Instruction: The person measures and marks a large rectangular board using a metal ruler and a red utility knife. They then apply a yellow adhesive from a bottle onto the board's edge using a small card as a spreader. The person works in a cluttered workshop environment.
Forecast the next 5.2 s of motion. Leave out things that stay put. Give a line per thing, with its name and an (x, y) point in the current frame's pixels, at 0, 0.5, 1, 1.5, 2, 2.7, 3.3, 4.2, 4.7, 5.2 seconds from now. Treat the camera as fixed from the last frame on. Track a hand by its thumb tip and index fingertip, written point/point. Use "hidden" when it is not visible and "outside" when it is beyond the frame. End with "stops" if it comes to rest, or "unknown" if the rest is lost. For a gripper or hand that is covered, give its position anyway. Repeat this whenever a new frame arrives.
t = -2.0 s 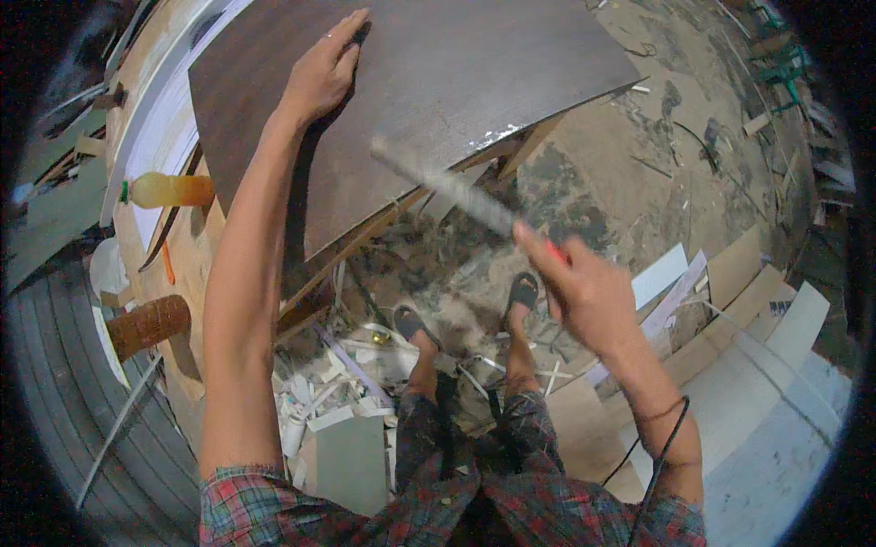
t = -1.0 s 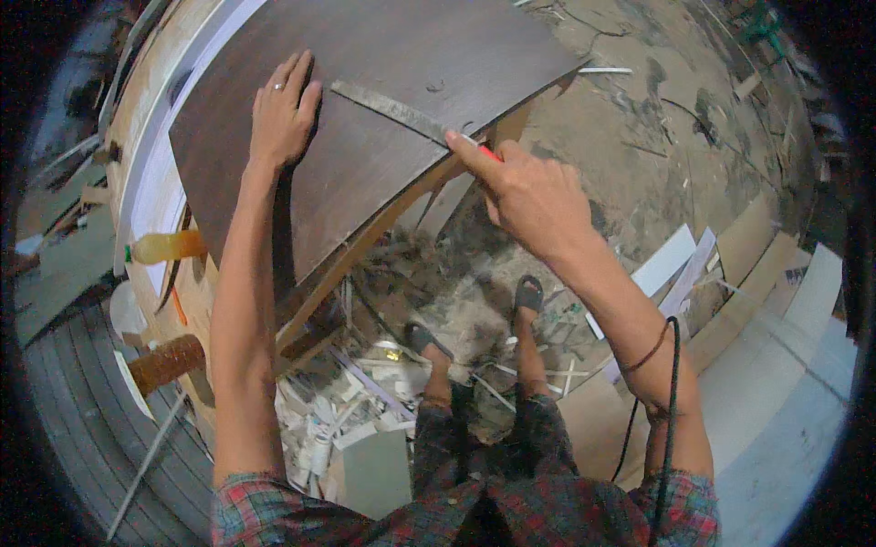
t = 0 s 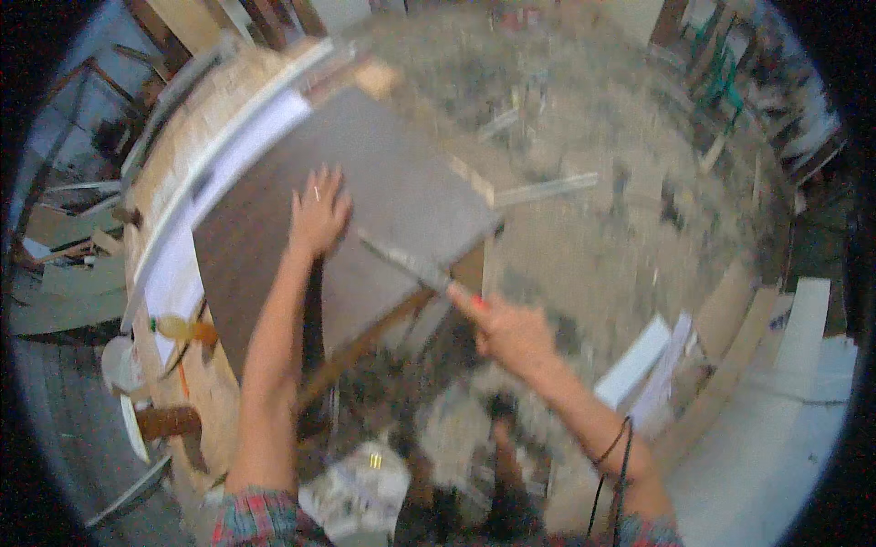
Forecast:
metal file with red handle: (431, 278) (469, 301) (477, 228) (476, 226) (492, 244) (534, 292) (523, 314) (550, 236) (512, 264) (511, 255)
right hand: (484, 340)/(457, 304) (519, 333)/(491, 300) (525, 275)/(500, 244) (532, 286)/(506, 249) (540, 294)/(514, 253) (580, 344)/(573, 322) (576, 351)/(566, 332) (577, 287)/(571, 254) (555, 321)/(544, 294) (555, 310)/(544, 283)

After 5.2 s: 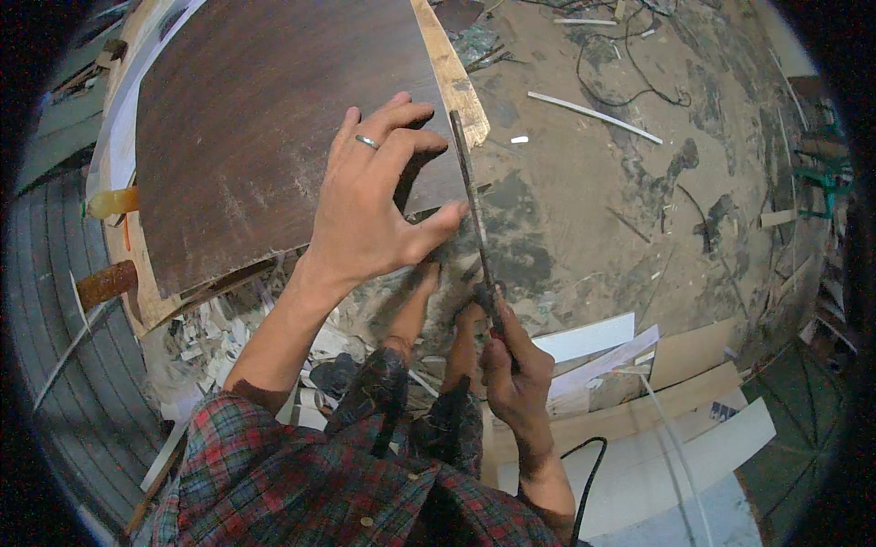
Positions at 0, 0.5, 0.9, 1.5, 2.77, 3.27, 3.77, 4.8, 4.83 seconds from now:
metal file with red handle: (479, 232) (454, 214) (458, 226) (492, 210) (434, 191) (428, 222) (550, 322) (611, 356) (614, 349)
left hand: (446, 203)/(433, 149) (437, 205)/(416, 164) (436, 209)/(415, 160) (428, 209)/(406, 157) (426, 207)/(394, 144) (431, 209)/(404, 129) (402, 196)/(394, 161) (291, 217)/(280, 168) (293, 210)/(283, 162)
right hand: (488, 340)/(496, 299) (480, 320)/(488, 276) (489, 344)/(499, 302) (492, 317)/(511, 271) (458, 294)/(472, 248) (471, 316)/(482, 271) (540, 354)/(549, 335) (593, 389)/(605, 371) (596, 384)/(609, 365)

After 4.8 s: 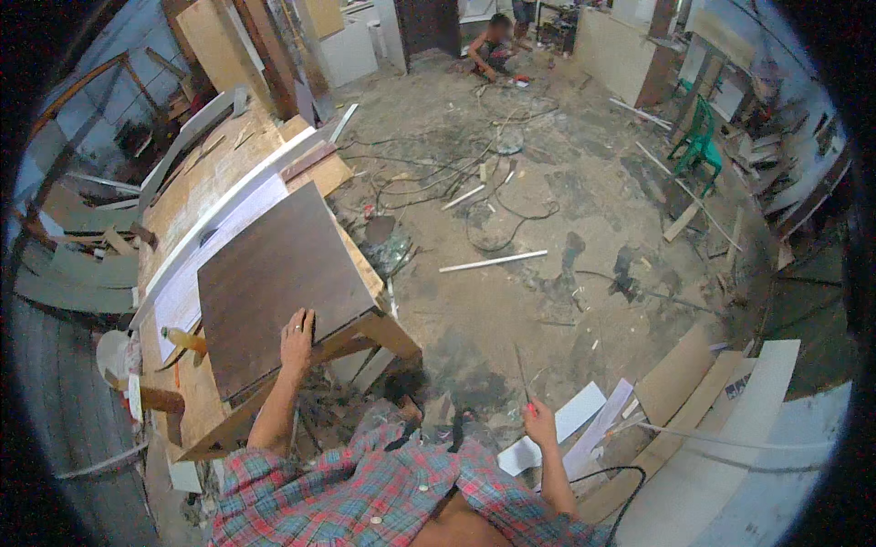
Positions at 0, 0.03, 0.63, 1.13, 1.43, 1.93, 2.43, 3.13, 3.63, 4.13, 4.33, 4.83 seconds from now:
dark brown laminated board: (281, 287) (281, 287) (279, 286) (248, 243) (226, 219) (230, 191) (233, 186) (248, 225) (248, 229) (251, 230) (248, 230) (242, 226)
metal file with red handle: (524, 383) (521, 376) (468, 318) (409, 226) (362, 175) hidden hidden (339, 182) (343, 191) (345, 205) (340, 202) (335, 197)
left hand: (313, 342)/(310, 312) (314, 340)/(310, 310) (313, 348)/(313, 313) (232, 281)/(232, 246) (202, 208)/(201, 194) (199, 154)/(189, 141) (192, 159)/(194, 122) (191, 196)/(194, 148) (205, 185)/(203, 140) (258, 124)/(271, 108) (259, 128)/(273, 113) (249, 138)/(249, 113)
right hand: (523, 408)/(530, 396) (521, 403)/(528, 391) (468, 346)/(474, 339) (418, 252)/(420, 240) (360, 190)/(361, 164) (291, 165)/(295, 139) (293, 142)/(300, 138) (321, 189)/(336, 194) (325, 200)/(336, 202) (331, 214)/(333, 206) (324, 213)/(326, 205) (341, 212)/(341, 189)

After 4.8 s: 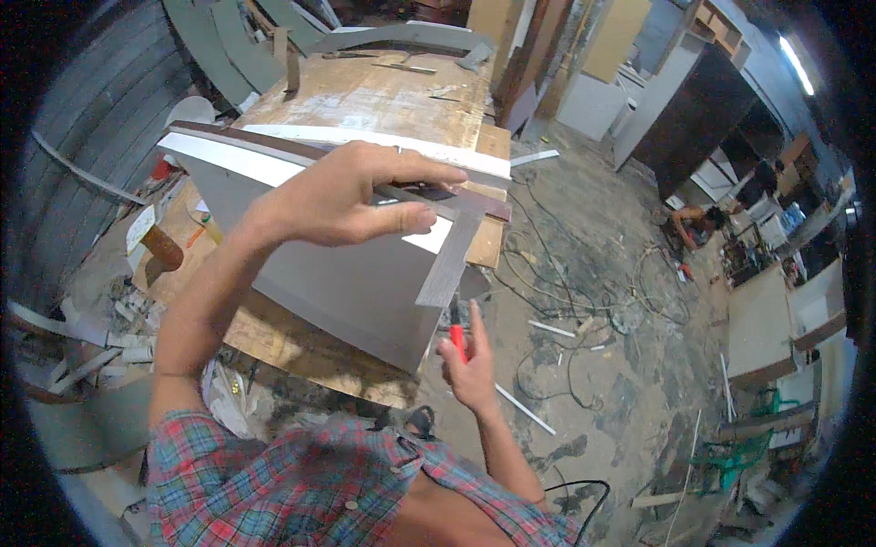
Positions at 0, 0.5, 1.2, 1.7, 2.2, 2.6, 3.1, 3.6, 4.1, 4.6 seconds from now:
dark brown laminated board: (335, 260) (332, 274) (294, 292) (332, 313) (344, 302) (348, 301) (360, 304) (337, 288) (343, 288) (357, 288)
metal file with red handle: (454, 315) (535, 207) (530, 207) (450, 227) (394, 201) (368, 229) (431, 216) (375, 229) (381, 230) (391, 391)
left hand: (424, 226)/(458, 181) (402, 246)/(439, 235) (394, 258)/(431, 246) (400, 301)/(425, 221) (396, 275)/(427, 221) (398, 286)/(422, 226) (401, 281)/(419, 220) (401, 271)/(428, 236) (422, 284)/(422, 237) (425, 276)/(431, 240)
right hand: (443, 343)/(469, 308) (535, 301)/(544, 265) (546, 328)/(545, 289) (457, 351)/(459, 325) (423, 333)/(439, 308) (425, 336)/(442, 316) (454, 345)/(469, 322) (425, 345)/(442, 323) (435, 346)/(452, 319) (441, 431)/(441, 417)

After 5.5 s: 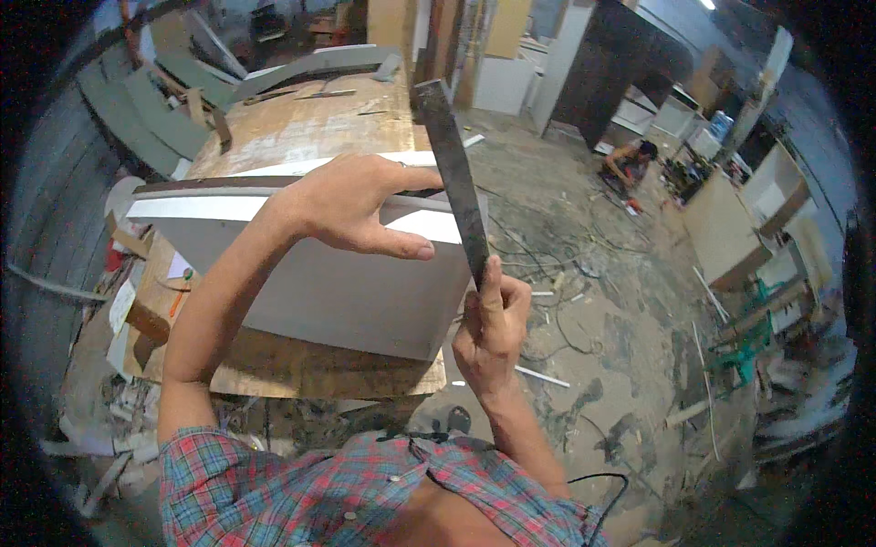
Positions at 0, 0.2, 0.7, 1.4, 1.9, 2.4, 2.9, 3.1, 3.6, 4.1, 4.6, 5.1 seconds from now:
dark brown laminated board: (349, 243) (330, 267) (368, 282) (370, 290) (326, 306) (304, 417) (320, 436) (328, 420) (338, 392) (339, 394) (340, 386) (348, 358)
metal file with red handle: (458, 191) (470, 197) (487, 226) (480, 239) (473, 359) (435, 377) (443, 394) (454, 366) (481, 326) (389, 297) (396, 250) (380, 224)
left hand: (419, 256)/(441, 183) (415, 256)/(441, 187) (417, 247)/(440, 182) (425, 250)/(441, 185) (357, 204)/(350, 200) (236, 494)/(197, 462) (315, 542)/(315, 528) (333, 527)/(331, 509) (352, 508)/(346, 499) (355, 508)/(354, 497) (373, 496)/(374, 483) (391, 460)/(391, 451)
right hand: (475, 301)/(488, 254) (468, 311)/(482, 260) (482, 318)/(494, 279) (485, 333)/(497, 294) (467, 355)/(466, 350) (433, 374)/(429, 378) (421, 396)/(434, 386) (432, 374)/(443, 360) (467, 330)/(470, 327) (402, 302)/(398, 298) (414, 250)/(413, 248) (423, 236)/(415, 224)

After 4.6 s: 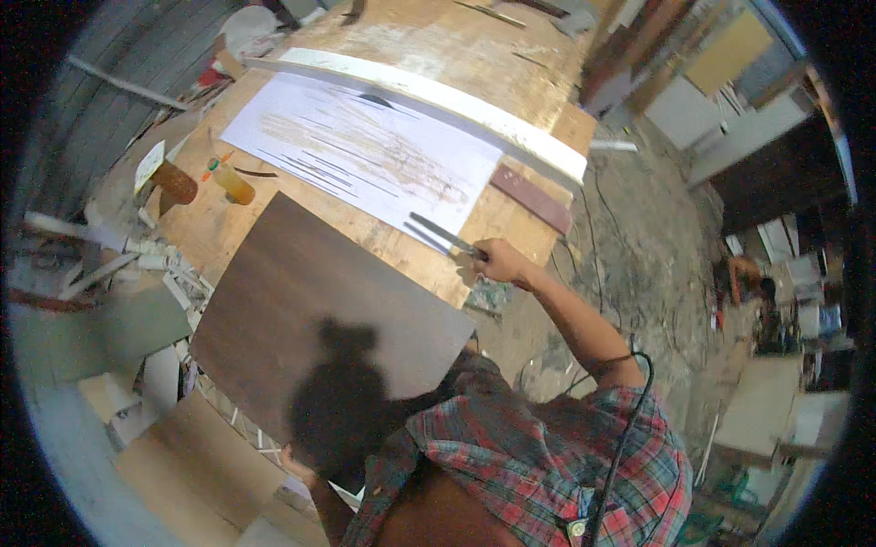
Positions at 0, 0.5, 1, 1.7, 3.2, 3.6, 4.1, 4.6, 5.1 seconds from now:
dark brown laminated board: (322, 335) (339, 324) (346, 305) (361, 276) stops
metal file with red handle: (458, 242) (461, 201) (470, 189) (470, 189) (470, 189) hidden hidden hidden hidden
amber glue-coated container: (174, 182) (174, 182) (174, 182) (174, 182) (188, 216) (239, 397) (324, 545) outside outside
white glue-stained spreader card: (149, 165) (149, 165) (149, 165) (149, 165) (158, 193) (167, 526) outside outside outside
left hand: (286, 443)/(295, 432) (313, 436)/(323, 423) (323, 399)/(328, 388) (322, 356)/(317, 361) (201, 200)/(195, 212) (277, 361)/(278, 328) (316, 513)/(378, 509) (314, 526)/(375, 512) (322, 529)/(363, 516)
right hand: (471, 265)/(473, 259) (492, 253)/(494, 233) (461, 323)/(466, 324) (475, 290)/(478, 297) (310, 370)/(325, 363) (268, 459)/(240, 448) outside outside outside/(436, 543)

